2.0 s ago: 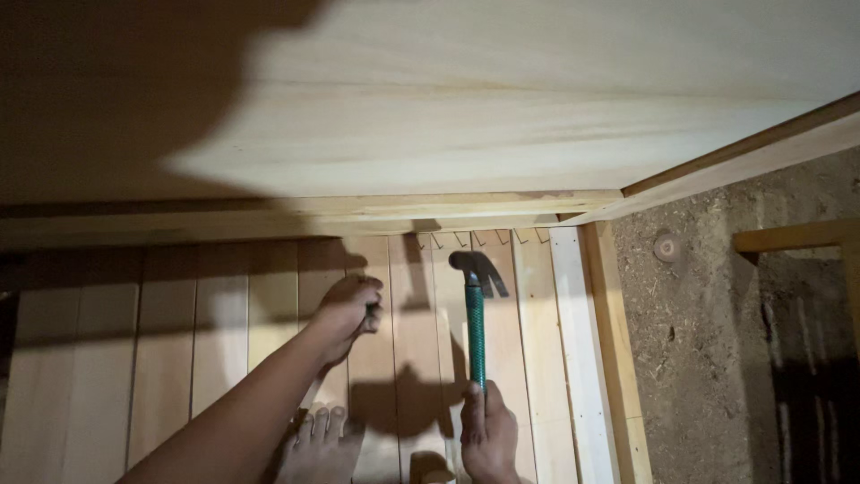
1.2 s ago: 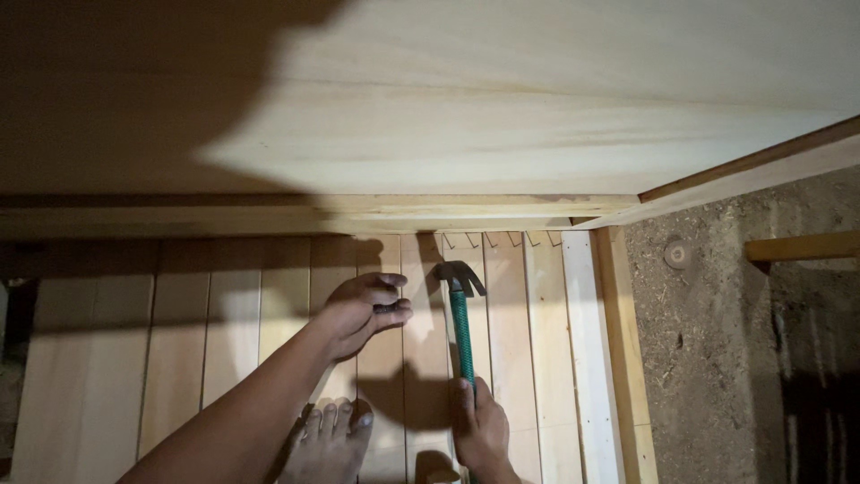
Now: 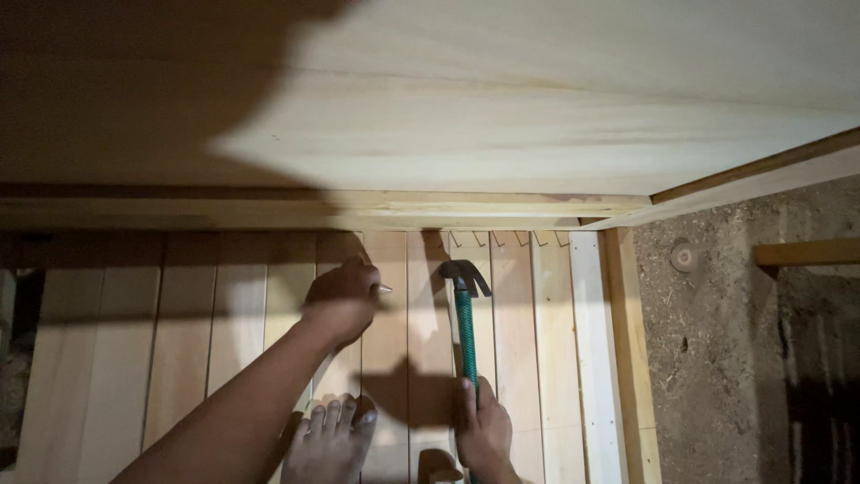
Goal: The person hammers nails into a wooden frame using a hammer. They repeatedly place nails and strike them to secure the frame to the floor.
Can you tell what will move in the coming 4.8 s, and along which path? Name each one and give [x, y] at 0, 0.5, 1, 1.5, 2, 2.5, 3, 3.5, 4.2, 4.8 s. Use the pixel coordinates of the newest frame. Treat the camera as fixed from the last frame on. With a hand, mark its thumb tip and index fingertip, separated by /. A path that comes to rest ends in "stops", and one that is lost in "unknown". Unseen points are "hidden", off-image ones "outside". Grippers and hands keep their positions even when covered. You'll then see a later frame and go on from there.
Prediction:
green-handled claw hammer: [465, 323] [465, 321] [465, 321] [463, 320] [457, 298] [453, 292] [461, 286] [459, 286] [484, 297] [481, 329]
steel nail: [384, 288] [390, 256] [409, 242] stops
left hand: [375, 294]/[368, 296] [401, 262]/[397, 264] [409, 244]/[410, 237] [408, 243]/[410, 237] [406, 243]/[409, 233] [406, 242]/[409, 235] [410, 252]/[407, 245] [426, 285]/[394, 264] [407, 265]/[396, 276] [385, 295]/[389, 283]
right hand: [468, 376]/[463, 392] [465, 377]/[463, 391] [466, 384]/[464, 389] [464, 383]/[464, 387] [462, 366]/[453, 374] [457, 365]/[455, 370] [465, 365]/[460, 381] [474, 351]/[480, 375] [482, 375]/[469, 383] [481, 387]/[476, 405]

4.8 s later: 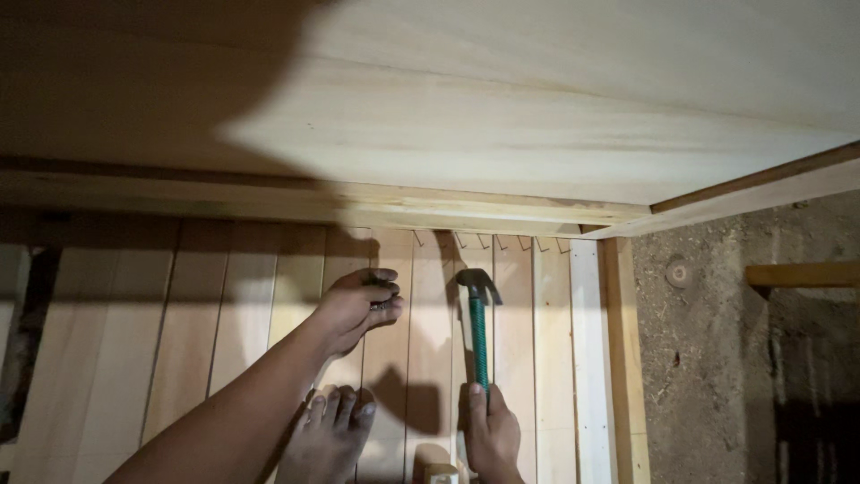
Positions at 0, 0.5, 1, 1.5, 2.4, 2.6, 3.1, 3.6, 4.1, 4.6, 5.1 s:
green-handled claw hammer: [478, 329] [476, 330] [476, 328] [476, 333] [476, 332] [459, 319] [435, 299] [467, 309] [445, 317] [447, 324] [446, 326]
bunch of nails: [380, 304] [387, 296] hidden hidden hidden hidden hidden hidden [356, 310] [368, 315] [359, 278]
steel nail: hidden hidden [377, 287] [382, 247] [394, 244] stops
left hand: [387, 292]/[392, 281] [391, 276]/[392, 276] [386, 307]/[375, 301] [390, 250]/[385, 244] [395, 244]/[395, 238] [395, 249]/[397, 242] [393, 247]/[393, 243] [378, 257]/[374, 257] [361, 290]/[373, 285] [375, 303]/[381, 292] [386, 279]/[384, 276]
right hand: [477, 385]/[471, 404] [477, 386]/[473, 401] [474, 388]/[471, 395] [477, 391]/[476, 396] [475, 391]/[476, 390] [462, 384]/[448, 393] [438, 357]/[433, 367] [461, 375]/[445, 374] [449, 376]/[445, 390] [453, 381]/[449, 394] [452, 384]/[450, 395]

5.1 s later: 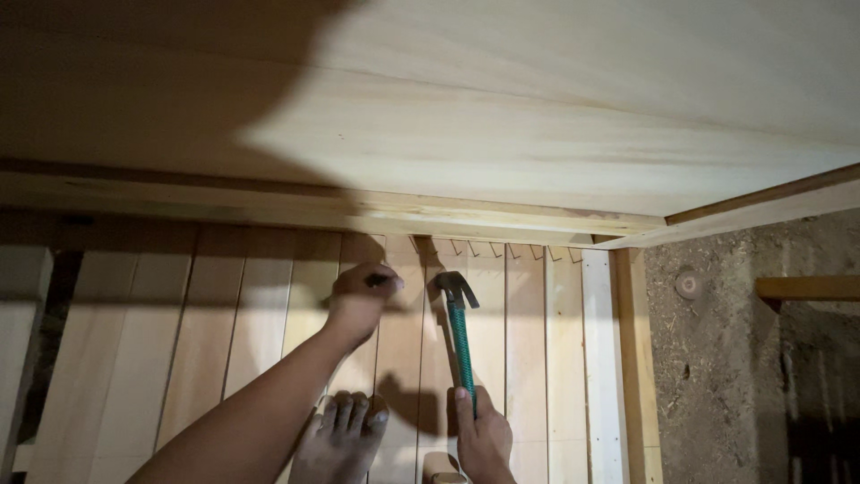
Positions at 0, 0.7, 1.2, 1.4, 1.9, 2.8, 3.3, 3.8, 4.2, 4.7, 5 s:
green-handled claw hammer: [458, 331] [460, 330] [460, 329] [457, 329] [425, 299] [433, 294] [459, 347] [472, 342] [469, 345] [470, 349] [458, 313]
steel nail: [391, 280] [387, 246] [388, 247] [387, 246] [388, 248] [380, 243] [377, 245] [393, 236] [395, 240] [419, 264] hidden
left hand: [401, 282]/[399, 280] [386, 247]/[388, 243] [385, 248]/[388, 241] [384, 250]/[388, 241] [385, 248]/[389, 246] [393, 310]/[363, 294] [381, 263]/[378, 251] [398, 237]/[395, 238] [394, 255]/[394, 259] [423, 272]/[417, 268] [535, 330]/[520, 320]
right hand: [463, 388]/[460, 399] [464, 388]/[465, 403] [463, 386]/[464, 401] [460, 386]/[461, 405] [436, 353]/[429, 374] [441, 359]/[439, 371] [469, 406]/[472, 411] [478, 399]/[471, 399] [474, 403]/[470, 418] [473, 407]/[475, 408] [469, 415]/[473, 417]

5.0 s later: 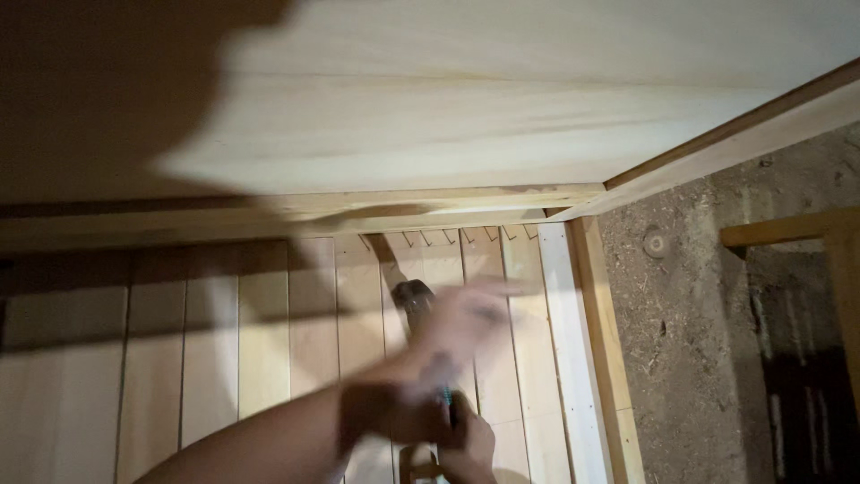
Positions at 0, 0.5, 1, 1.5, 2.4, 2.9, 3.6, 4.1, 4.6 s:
green-handled claw hammer: [419, 304] [427, 338] [427, 340] [433, 342] [434, 340] [429, 337] [390, 298] [377, 288] [403, 276]
bunch of nails: hidden [346, 326] [353, 312] [342, 302] hidden hidden hidden hidden hidden
left hand: [482, 315]/[469, 306] [350, 308]/[357, 300] [369, 315]/[374, 300] [341, 282]/[345, 274] [337, 243]/[332, 241] [334, 242]/[330, 240] [337, 246]/[338, 244] [336, 249]/[334, 246] [338, 310]/[318, 309]
right hand: [441, 404]/[446, 406] [436, 400]/[443, 401] [437, 400]/[443, 400] [444, 401]/[448, 399] [442, 398]/[447, 401] [439, 395]/[437, 401] [406, 363]/[405, 367] [392, 347]/[395, 355] [410, 357]/[407, 366]

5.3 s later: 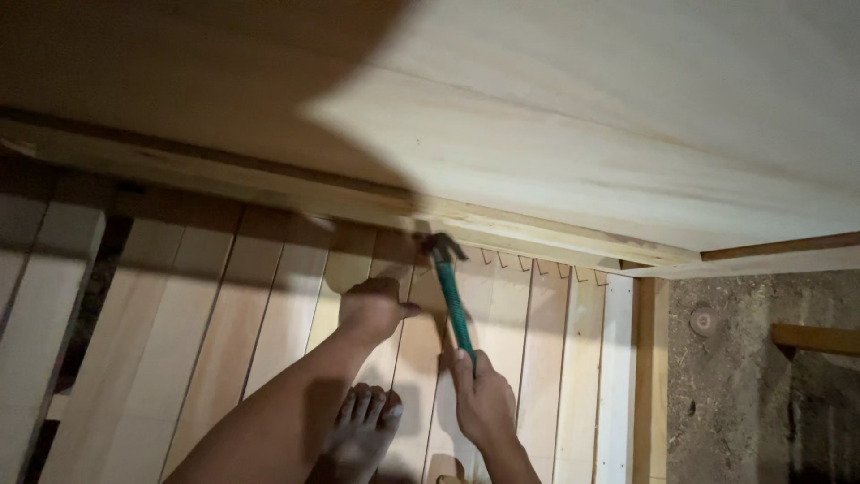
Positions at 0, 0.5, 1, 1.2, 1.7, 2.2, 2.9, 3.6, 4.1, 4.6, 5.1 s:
green-handled claw hammer: [451, 296] [485, 338] [487, 345] [488, 342] [483, 349] [480, 350] [473, 343] [440, 305] [461, 312] [450, 308] [415, 350]
bunch of nails: hidden [354, 330] [325, 343] [348, 308] hidden hidden hidden hidden hidden hidden [354, 298]
steel nail: hidden hidden hidden hidden [382, 265] [395, 249] [400, 247] [402, 243] stops
left hand: [421, 307]/[400, 279] [364, 314]/[372, 308] [336, 323]/[346, 311] [357, 291]/[364, 285] [377, 266]/[377, 265] [395, 253]/[400, 247] [395, 250]/[402, 244] [395, 247]/[399, 245] [383, 269]/[375, 272] [374, 290]/[349, 281] [356, 299]/[364, 288]
right hand: [461, 353]/[464, 373] [486, 388]/[483, 401] [489, 393]/[481, 410] [488, 395]/[482, 405] [481, 401]/[483, 411] [481, 402]/[482, 415] [472, 401]/[458, 411] [439, 365]/[433, 372] [445, 387]/[436, 390] [434, 374]/[429, 390] [405, 411]/[401, 414]

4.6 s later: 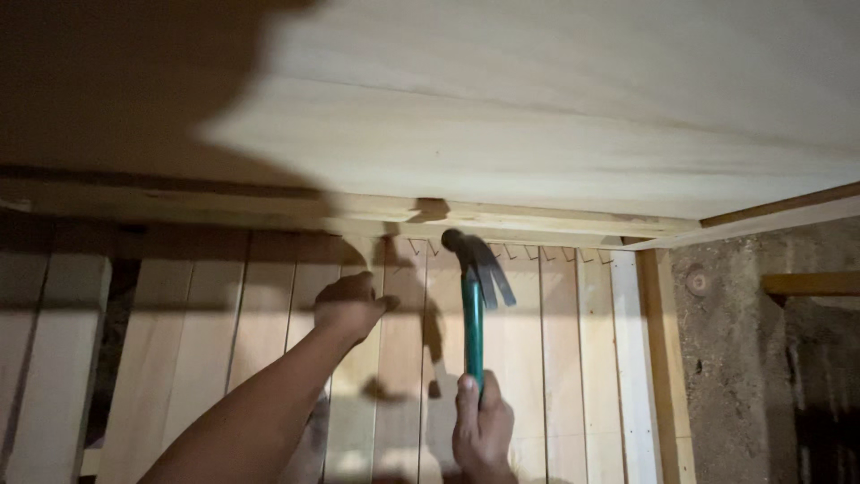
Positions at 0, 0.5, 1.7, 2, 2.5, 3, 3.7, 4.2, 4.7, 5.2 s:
green-handled claw hammer: [473, 309] [441, 355] [443, 356] [444, 358] [443, 356] [441, 309] [437, 306] [433, 300] [429, 347] [431, 349]
bunch of nails: hidden [377, 312] hidden hidden hidden hidden hidden hidden [353, 328] [350, 322]
steel nail: hidden hidden [370, 266] [391, 256] [390, 255] [393, 255] [389, 253] hidden hidden hidden
left hand: [396, 302]/[370, 296] [380, 313]/[385, 301] [376, 272]/[373, 269] [390, 255]/[395, 251] [385, 257]/[392, 250] [389, 255]/[390, 251] [392, 259]/[383, 251] [394, 285]/[363, 276] [359, 312]/[368, 305] [356, 308]/[363, 297]
right hand: [469, 375]/[464, 391] [441, 415]/[436, 419] [443, 417]/[443, 413] [448, 425]/[448, 414] [445, 425]/[449, 406] [448, 372]/[445, 388] [448, 369]/[448, 385] [444, 359]/[448, 375] [429, 404]/[425, 403] [431, 406]/[429, 409]

